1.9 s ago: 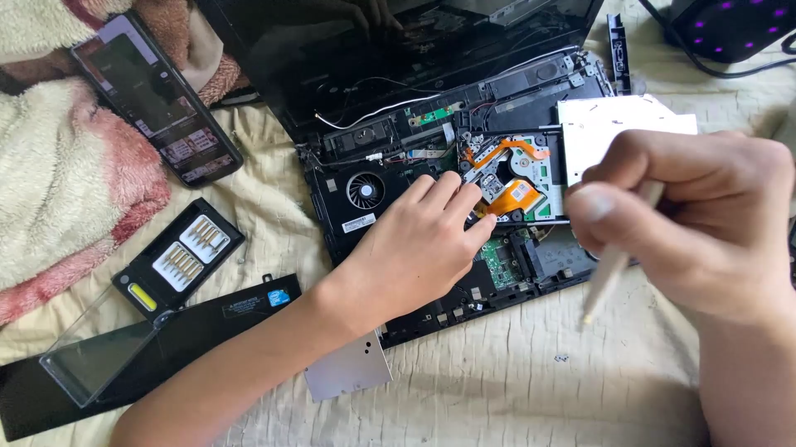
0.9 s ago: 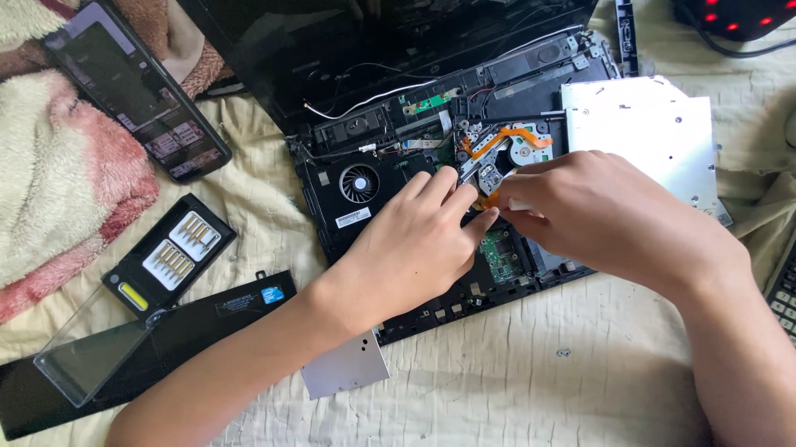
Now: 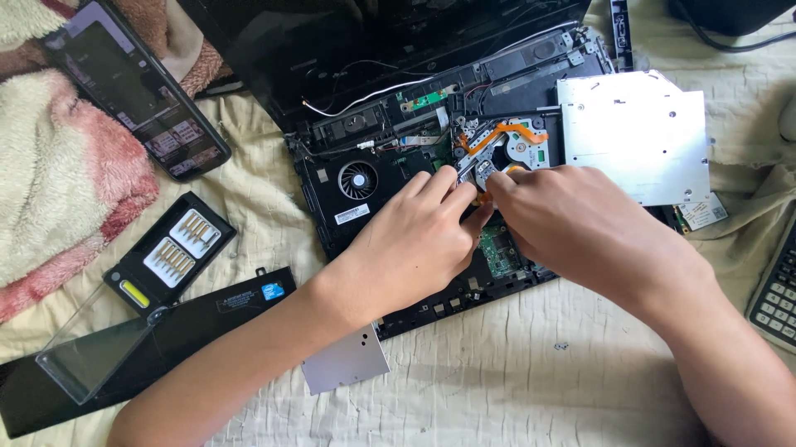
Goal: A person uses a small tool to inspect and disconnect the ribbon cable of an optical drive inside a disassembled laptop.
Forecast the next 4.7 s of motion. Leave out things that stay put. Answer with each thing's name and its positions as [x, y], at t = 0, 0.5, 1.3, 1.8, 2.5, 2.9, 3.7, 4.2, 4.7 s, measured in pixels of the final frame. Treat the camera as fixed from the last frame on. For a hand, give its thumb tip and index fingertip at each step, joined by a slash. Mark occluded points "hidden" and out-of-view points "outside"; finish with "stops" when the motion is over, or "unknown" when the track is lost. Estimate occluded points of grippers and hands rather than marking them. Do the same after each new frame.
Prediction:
small silver precision screwdriver: hidden hidden hidden hidden hidden hidden hidden [614, 121] [532, 143]
left hand: [479, 226]/[461, 215] [475, 228]/[472, 214] [467, 236]/[448, 241] [464, 242]/[443, 254] [461, 236]/[447, 242] [467, 239]/[444, 244] [469, 244]/[446, 241] [494, 208]/[473, 209] [495, 198]/[498, 198]
right hand: [523, 207]/[518, 213] [520, 206]/[518, 212] [521, 230]/[512, 223] [512, 228]/[504, 233] [516, 227]/[503, 238] [511, 224]/[501, 236] [509, 226]/[501, 233] [580, 118]/[611, 139] [513, 160]/[573, 176]

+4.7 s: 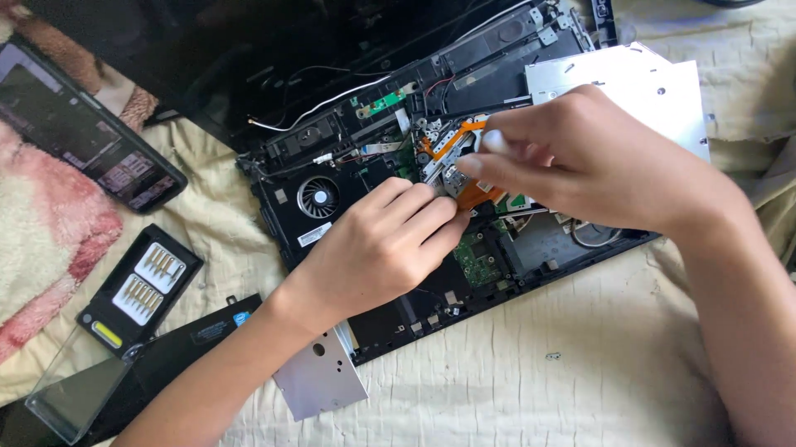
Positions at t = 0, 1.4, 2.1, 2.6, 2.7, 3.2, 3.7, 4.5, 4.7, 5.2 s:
small silver precision screwdriver: [489, 149] hidden hidden hidden hidden [473, 155] [484, 187] [521, 219] [517, 222] [529, 222]
left hand: [455, 213]/[459, 212] [460, 228]/[453, 213] [459, 234]/[454, 214] [449, 229]/[451, 211] [443, 228]/[452, 208] [436, 230]/[457, 221] [437, 256]/[461, 222] [474, 279]/[472, 197] [478, 276]/[476, 202] [481, 282]/[476, 205]
right hand: [468, 170]/[539, 182] [479, 210]/[519, 225] [475, 218]/[433, 166] [484, 222]/[444, 191] [504, 232]/[446, 204] [483, 166]/[514, 174] [458, 190]/[472, 164] [499, 210]/[507, 201] [506, 212]/[504, 183] [508, 216]/[503, 185]

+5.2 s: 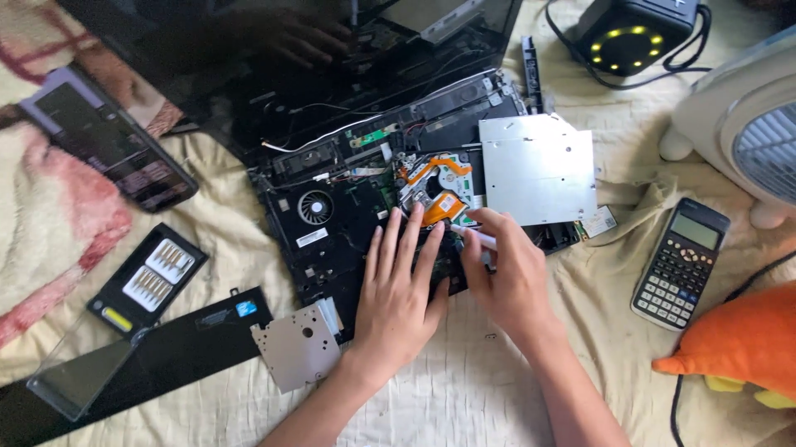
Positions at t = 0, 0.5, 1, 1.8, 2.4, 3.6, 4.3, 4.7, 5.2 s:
small silver precision screwdriver: [480, 238] [481, 236] [487, 242] [496, 241] [489, 242] stops
right hand: [466, 234]/[463, 212] [472, 230]/[472, 227] [468, 232]/[474, 220] [487, 229]/[487, 217] [477, 232]/[478, 216] stops

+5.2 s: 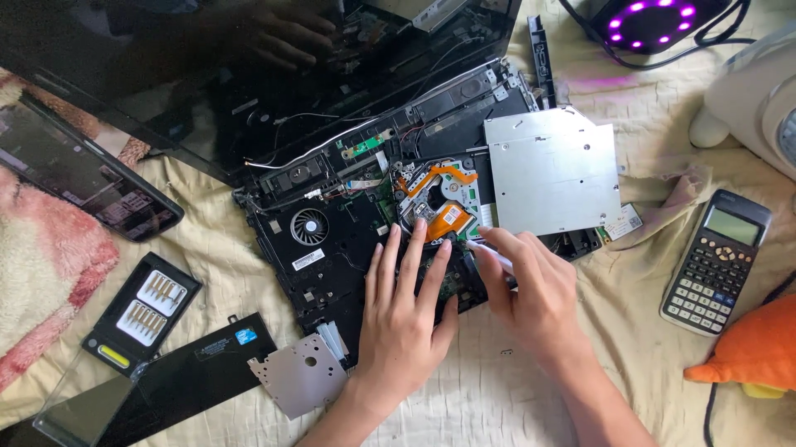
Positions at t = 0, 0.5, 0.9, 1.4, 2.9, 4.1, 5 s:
small silver precision screwdriver: [495, 256] [495, 256] [496, 260] [524, 258] [514, 257] [524, 259] [515, 250]
right hand: [485, 251]/[486, 233] [484, 252]/[487, 238] [481, 256]/[484, 241] [513, 246]/[518, 236] [494, 246]/[492, 230] [502, 242]/[500, 224] [495, 246]/[494, 225]

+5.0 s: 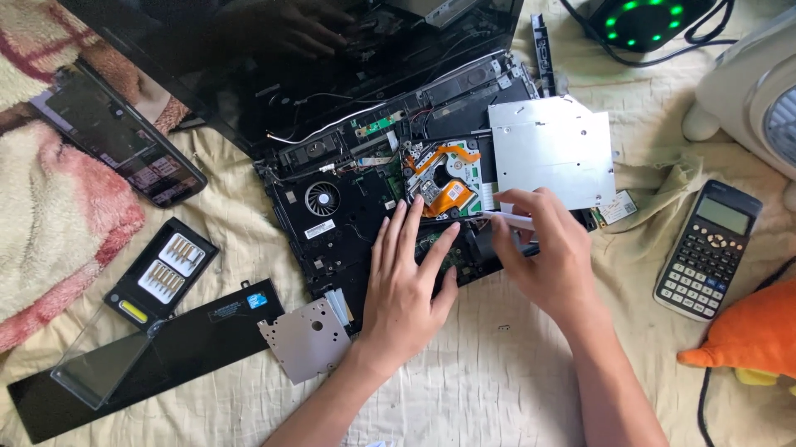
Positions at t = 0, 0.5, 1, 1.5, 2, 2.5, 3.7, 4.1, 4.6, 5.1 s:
small silver precision screwdriver: [515, 221] [522, 222] [518, 223] [515, 223] [519, 225] [516, 228] [515, 236] stops
left hand: [451, 267]/[460, 227] [451, 265]/[456, 229] [451, 267]/[456, 231] [451, 267]/[455, 231] [451, 268]/[455, 232] [451, 267]/[456, 231] [450, 267]/[455, 230] [460, 275]/[459, 224] [457, 272]/[452, 231] [419, 207]/[419, 156]
right hand: [496, 218]/[496, 197] [510, 210]/[501, 197] [509, 211]/[501, 199] [502, 215]/[496, 202] [500, 212]/[501, 191] [497, 216]/[493, 200] [496, 217]/[486, 205] [499, 215]/[484, 206] stops

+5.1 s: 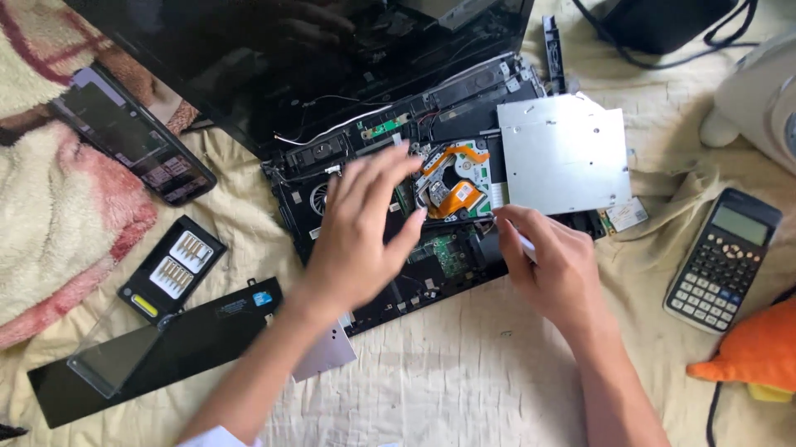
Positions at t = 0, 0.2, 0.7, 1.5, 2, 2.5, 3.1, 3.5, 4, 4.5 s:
small silver precision screwdriver: [525, 243] [522, 243] [522, 240] [522, 235] [529, 224] [525, 226] [528, 230] [520, 234] [524, 189] hidden
left hand: [422, 210]/[423, 160] [432, 197]/[441, 127] [444, 193]/[437, 144] [446, 169]/[451, 146] [457, 183]/[467, 158] [476, 214]/[487, 180] [465, 204]/[488, 180] [461, 213]/[488, 170] [470, 217]/[478, 177] [469, 224]/[479, 165]
right hand: [508, 224]/[496, 214] [505, 227]/[493, 215] [505, 225]/[491, 215] [499, 219]/[497, 201] [511, 212]/[521, 204] [517, 220]/[520, 201] [511, 215]/[513, 210] [505, 217]/[504, 213] [500, 177]/[498, 156] [484, 177]/[489, 159]

